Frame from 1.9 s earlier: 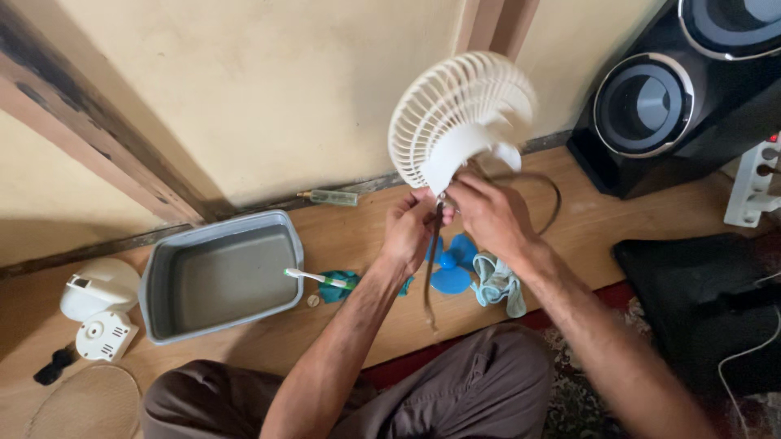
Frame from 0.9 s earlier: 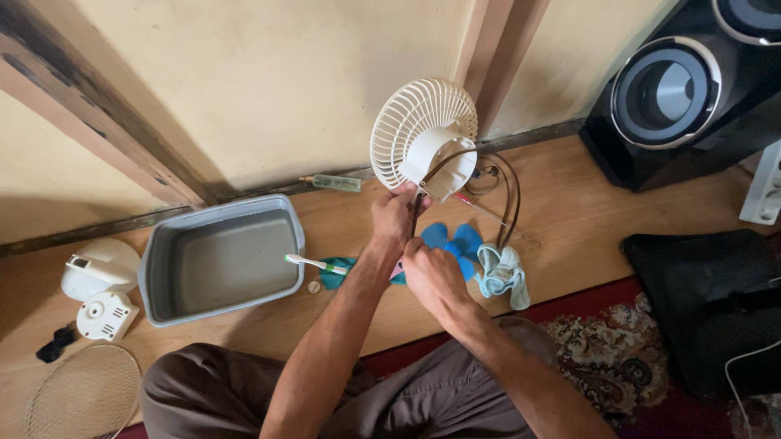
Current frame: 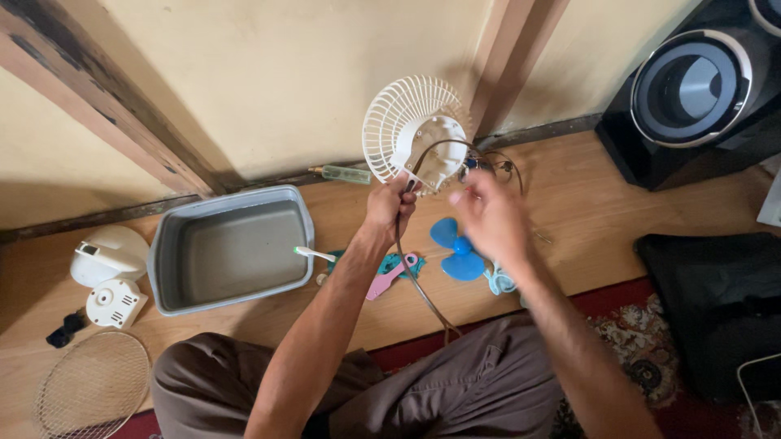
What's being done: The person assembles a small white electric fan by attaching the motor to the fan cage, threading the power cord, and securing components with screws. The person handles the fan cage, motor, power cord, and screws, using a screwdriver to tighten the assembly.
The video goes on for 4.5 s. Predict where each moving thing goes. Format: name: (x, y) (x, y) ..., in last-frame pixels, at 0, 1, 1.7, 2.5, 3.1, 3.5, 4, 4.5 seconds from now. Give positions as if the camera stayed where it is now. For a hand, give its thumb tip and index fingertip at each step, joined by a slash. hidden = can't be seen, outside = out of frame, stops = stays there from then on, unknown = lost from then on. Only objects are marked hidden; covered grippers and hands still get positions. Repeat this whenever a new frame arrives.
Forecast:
white plastic fan cage: (417, 135) (479, 147) (479, 174) (473, 171) (486, 164) (506, 165) (498, 172) (477, 171)
brown power cord: (421, 159) (450, 179) (472, 194) (450, 200) (441, 203) (432, 205) (490, 200) (462, 201)
left hand: (403, 173)/(411, 178) (425, 199)/(413, 192) (453, 197)/(436, 197) (446, 210)/(430, 218) (410, 229)/(394, 239) (391, 233)/(378, 241) (464, 192)/(452, 196) (459, 211)/(442, 218)
right hand: (454, 196)/(463, 183) (486, 158)/(475, 133) (489, 182)/(494, 173) (502, 181)/(499, 175) (511, 170)/(508, 165) (517, 170)/(516, 165) (507, 175)/(507, 172) (506, 180)/(501, 177)

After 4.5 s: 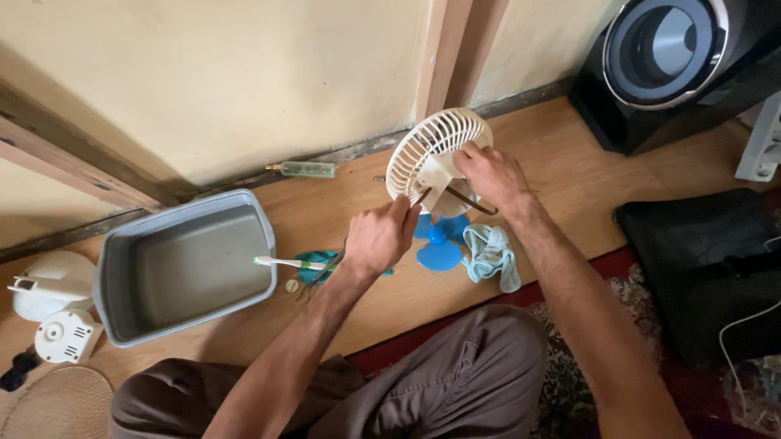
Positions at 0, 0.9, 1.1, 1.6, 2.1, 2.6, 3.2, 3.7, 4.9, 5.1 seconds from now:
white plastic fan cage: (439, 160) (430, 169) (430, 165) (438, 152) (415, 160) (394, 165) (378, 187) (368, 199) (379, 229) (378, 226)
brown power cord: (421, 198) (416, 211) (417, 205) (455, 186) (452, 200) (440, 191) (423, 211) (406, 210) (395, 219) (392, 215)
left hand: (418, 209)/(402, 217) (404, 236)/(388, 249) (403, 236)/(388, 250) (445, 197)/(412, 167) (415, 182)/(392, 170) (391, 187)/(368, 177) (373, 202)/(351, 196) (358, 210)/(338, 211) (352, 225)/(339, 236) (349, 222)/(333, 232)
right hand: (470, 167)/(465, 164) (461, 176)/(454, 169) (463, 171)/(456, 165) (458, 165)/(452, 154) (485, 172)/(491, 166) (483, 176)/(471, 145) (459, 171)/(466, 167) (451, 163)/(433, 143) (459, 145)/(458, 125) (460, 139)/(456, 124)

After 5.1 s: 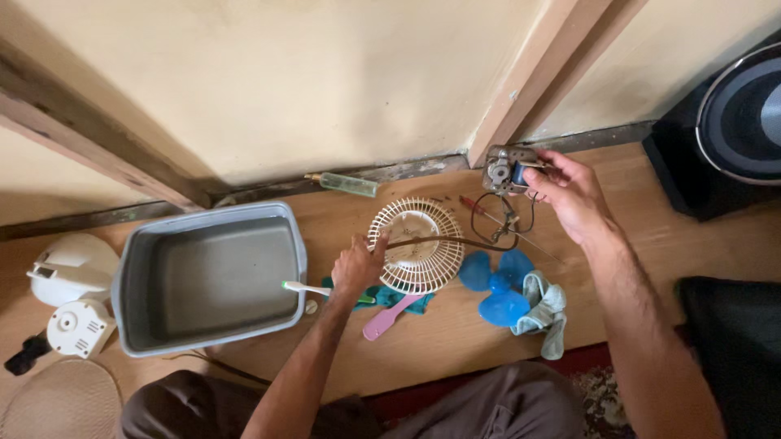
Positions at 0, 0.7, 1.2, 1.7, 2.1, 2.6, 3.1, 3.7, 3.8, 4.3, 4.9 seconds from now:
brown power cord: (433, 238) (336, 280) (335, 290) (329, 311) (429, 308) (386, 269) (429, 280) (543, 296) (547, 331) (425, 248) (422, 232)
small metal fan motor: (509, 169) (486, 171) (505, 175) (535, 173) (538, 174) (541, 177) (578, 193) (661, 200) (654, 206) (531, 214) (500, 213)
red-handled screwdriver: (497, 223) (487, 238) (480, 249) (427, 205) (423, 205) (420, 196) (419, 190) (419, 183) stops
left hand: (385, 238)/(365, 242) (455, 244)/(442, 208) (458, 246)/(446, 213) (442, 255)/(478, 268) (435, 323)/(451, 277) (357, 250)/(359, 232) (407, 205)/(410, 183) (515, 275)/(516, 288) (513, 281)/(509, 301) (452, 268)/(437, 292) (452, 276)/(441, 281)
right hand: (528, 173)/(524, 154) (520, 184)/(497, 181) (557, 190)/(509, 187) (583, 185)/(543, 180) (574, 194)/(543, 183) (563, 197)/(537, 184) (598, 214)/(577, 205) (680, 217)/(652, 213) (677, 218)/(646, 213) (542, 223)/(527, 220) (505, 215)/(493, 218)

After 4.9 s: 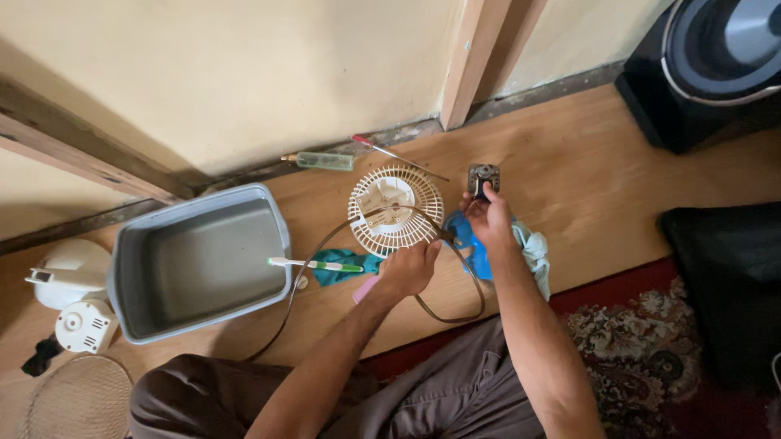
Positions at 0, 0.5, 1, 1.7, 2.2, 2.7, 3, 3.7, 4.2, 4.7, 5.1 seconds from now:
brown power cord: (403, 206) (403, 209) (399, 210) (397, 209) (394, 212) (386, 216) (377, 222) (367, 229) stops
small metal fan motor: (483, 182) (482, 181) (468, 193) (466, 194) stops
left hand: (437, 245)/(428, 253) (433, 242)/(421, 246) (432, 251)/(424, 249) (431, 253)/(421, 250) (369, 230)/(367, 216) (363, 231)/(360, 220) (362, 230)/(363, 223) (367, 236)/(364, 227) (373, 232)/(366, 224) (366, 231)/(355, 214) (367, 223)/(364, 230)
right hand: (488, 184)/(477, 189) (485, 184)/(476, 185) (470, 198)/(477, 188) (466, 202)/(480, 192) (414, 217)/(416, 206) (415, 202)/(414, 204) (406, 214)/(408, 215) (395, 222)/(380, 224) (389, 222)/(375, 224) (368, 216)/(374, 217) (373, 217)/(378, 219)

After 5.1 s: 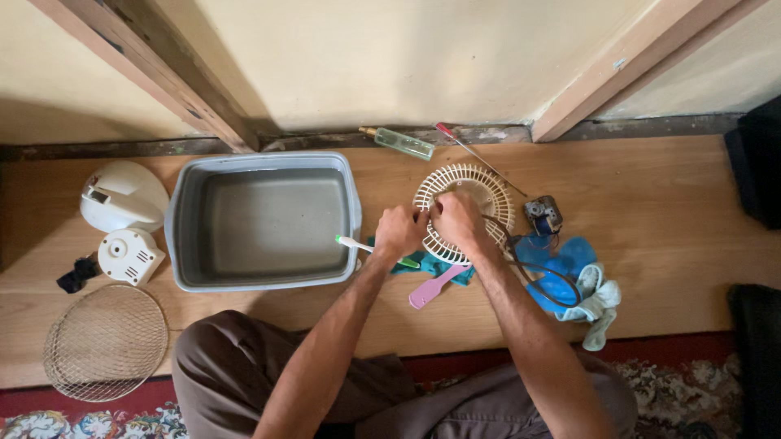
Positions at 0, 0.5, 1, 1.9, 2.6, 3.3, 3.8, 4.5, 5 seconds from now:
brown power cord: (425, 213) (424, 218) (419, 220) (422, 218) (438, 212) (434, 216) (468, 197) (420, 218) (410, 230)
left hand: (428, 212)/(421, 218) (417, 219)/(414, 222) (404, 232)/(404, 242) (398, 242)/(396, 231) (420, 219)/(422, 215) (420, 222)/(423, 203) (420, 219)/(417, 209) (409, 227)/(409, 224) (391, 252)/(388, 249)
right hand: (432, 207)/(437, 209) (430, 207)/(434, 208) (431, 203)/(435, 208) (443, 194)/(442, 201) (459, 204)/(450, 200) (449, 198)/(441, 201) (425, 210)/(430, 213) (427, 207)/(431, 212) (430, 207)/(434, 212)

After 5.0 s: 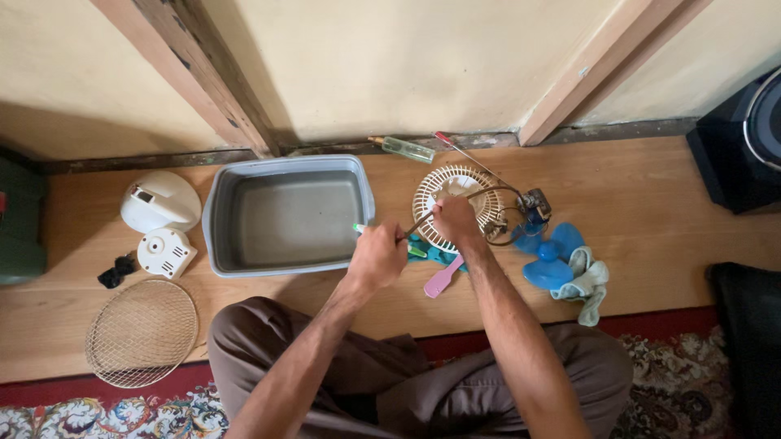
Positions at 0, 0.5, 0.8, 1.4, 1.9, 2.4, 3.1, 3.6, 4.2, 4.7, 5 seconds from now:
brown power cord: (416, 224) (414, 219) (433, 212) (431, 216) (426, 219) (422, 221) (420, 223) (427, 218) (451, 206) (459, 197) (470, 187)
left hand: (401, 240)/(398, 238) (392, 242)/(384, 236) (424, 226)/(418, 223) (426, 219)/(419, 219) (415, 231)/(408, 234) (405, 237)/(398, 243) (411, 242)/(406, 236) (428, 231)/(417, 222) (440, 222)/(433, 203) (455, 220)/(454, 197) (452, 221)/(451, 202)
right hand: (433, 206)/(437, 211) (436, 206)/(442, 212) (440, 215)/(440, 214) (436, 211)/(437, 211) (435, 211)/(438, 211) (435, 210)/(437, 210) (441, 207)/(442, 208) (438, 207)/(440, 209) (514, 197)/(518, 193) (515, 213)/(519, 208) (530, 187)/(529, 179)

